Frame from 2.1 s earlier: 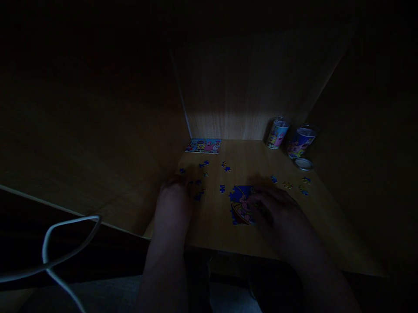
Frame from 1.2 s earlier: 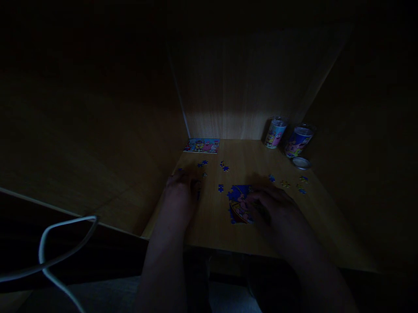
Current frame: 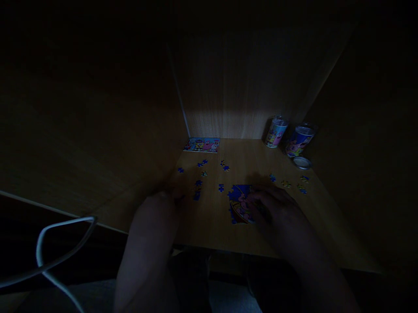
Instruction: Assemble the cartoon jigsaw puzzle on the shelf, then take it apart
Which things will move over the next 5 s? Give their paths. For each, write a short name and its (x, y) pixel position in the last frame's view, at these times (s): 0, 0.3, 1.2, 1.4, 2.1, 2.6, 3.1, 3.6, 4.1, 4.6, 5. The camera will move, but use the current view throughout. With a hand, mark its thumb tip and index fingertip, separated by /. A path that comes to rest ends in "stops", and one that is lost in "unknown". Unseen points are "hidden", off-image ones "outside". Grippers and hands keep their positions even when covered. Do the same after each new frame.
blue jigsaw piece: (192, 201) (196, 211) (217, 198) (218, 197) (229, 188) stops
left hand: (182, 199)/(181, 204) (185, 213)/(194, 217) (209, 198)/(218, 194) (214, 200)/(220, 198) (223, 189)/(231, 189) (223, 189)/(231, 190) (223, 188)/(228, 189) (200, 185)/(208, 177) (217, 188)/(220, 185) (211, 186)/(219, 183) (178, 187)/(183, 175)

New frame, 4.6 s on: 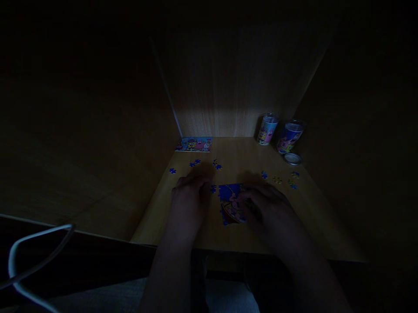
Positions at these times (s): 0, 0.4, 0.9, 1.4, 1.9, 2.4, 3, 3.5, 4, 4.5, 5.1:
blue jigsaw piece: hidden (189, 197) (191, 199) (201, 198) stops
blue jigsaw piece: hidden (190, 183) (190, 183) (190, 183) (190, 183) (216, 188) stops
left hand: (203, 187)/(212, 183) (169, 189)/(175, 177) (178, 204)/(189, 201) (179, 187)/(185, 184) (189, 183)/(189, 182) (211, 189)/(213, 191) (216, 190)/(221, 191) (210, 189)/(217, 188) (208, 184)/(213, 184) (212, 192)/(222, 195) (184, 187)/(190, 186)

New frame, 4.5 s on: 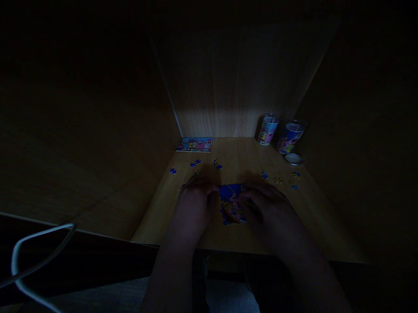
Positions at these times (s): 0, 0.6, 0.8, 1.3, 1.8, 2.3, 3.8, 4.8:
blue jigsaw piece: (201, 198) (201, 198) (201, 198) (202, 198) (211, 199) (212, 199) hidden hidden
left hand: (212, 192)/(222, 195) (184, 187)/(190, 186) (189, 191)/(195, 190) (195, 200)/(200, 200) (198, 202)/(215, 198) (200, 201)/(218, 198) (228, 197)/(237, 193) (198, 185)/(204, 176)
right hand: (244, 204)/(240, 201) (244, 202)/(240, 200) (245, 200)/(242, 199) (246, 199)/(243, 198) (247, 199)/(244, 197) (246, 199)/(243, 198) (252, 196)/(243, 190) (275, 194)/(270, 187)

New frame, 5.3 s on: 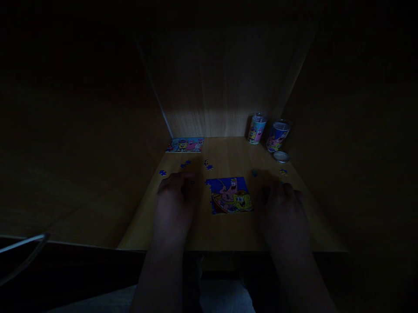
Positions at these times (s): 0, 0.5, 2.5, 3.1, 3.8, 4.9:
blue jigsaw piece: (183, 165) (183, 165) (183, 165) (182, 167) hidden (202, 199)
right hand: (266, 192)/(266, 194) (261, 190)/(259, 191) (250, 196)/(248, 188) (247, 196)/(248, 187) (247, 197)/(246, 191) (251, 200)/(243, 202)

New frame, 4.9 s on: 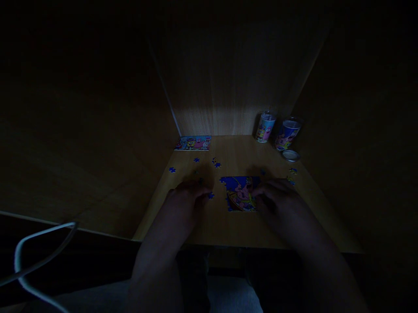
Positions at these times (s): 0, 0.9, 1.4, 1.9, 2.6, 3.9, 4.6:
blue jigsaw piece: (211, 196) (222, 192) stops
left hand: (203, 197)/(213, 194) (218, 194)/(221, 194) (217, 194)/(221, 194) (218, 194)/(228, 196) (214, 187)/(220, 189) (189, 178)/(195, 171) (185, 177)/(188, 172)
right hand: (260, 197)/(252, 199) (259, 198)/(252, 200) (260, 198)/(253, 200) (259, 198)/(252, 199) (259, 197)/(252, 199) (280, 190)/(273, 178) (275, 188)/(273, 187)

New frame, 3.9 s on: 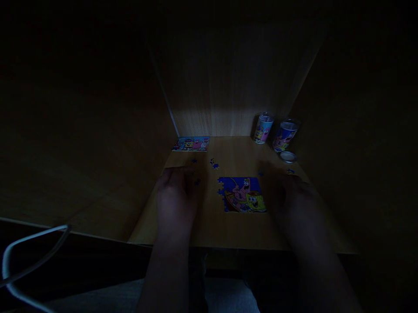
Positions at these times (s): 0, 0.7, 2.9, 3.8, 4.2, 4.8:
blue jigsaw piece: (170, 170) (170, 170) (170, 170) (167, 204) (210, 201) (210, 197)
left hand: (187, 179)/(192, 172) (183, 178)/(185, 173) (280, 252)/(302, 233) (166, 208)/(174, 198) (203, 198)/(215, 200) (208, 199)/(212, 200)
right hand: (277, 192)/(271, 179) (272, 189)/(270, 188) (285, 193)/(296, 177) (282, 190)/(287, 179) (280, 190)/(285, 178) (252, 198)/(247, 192)

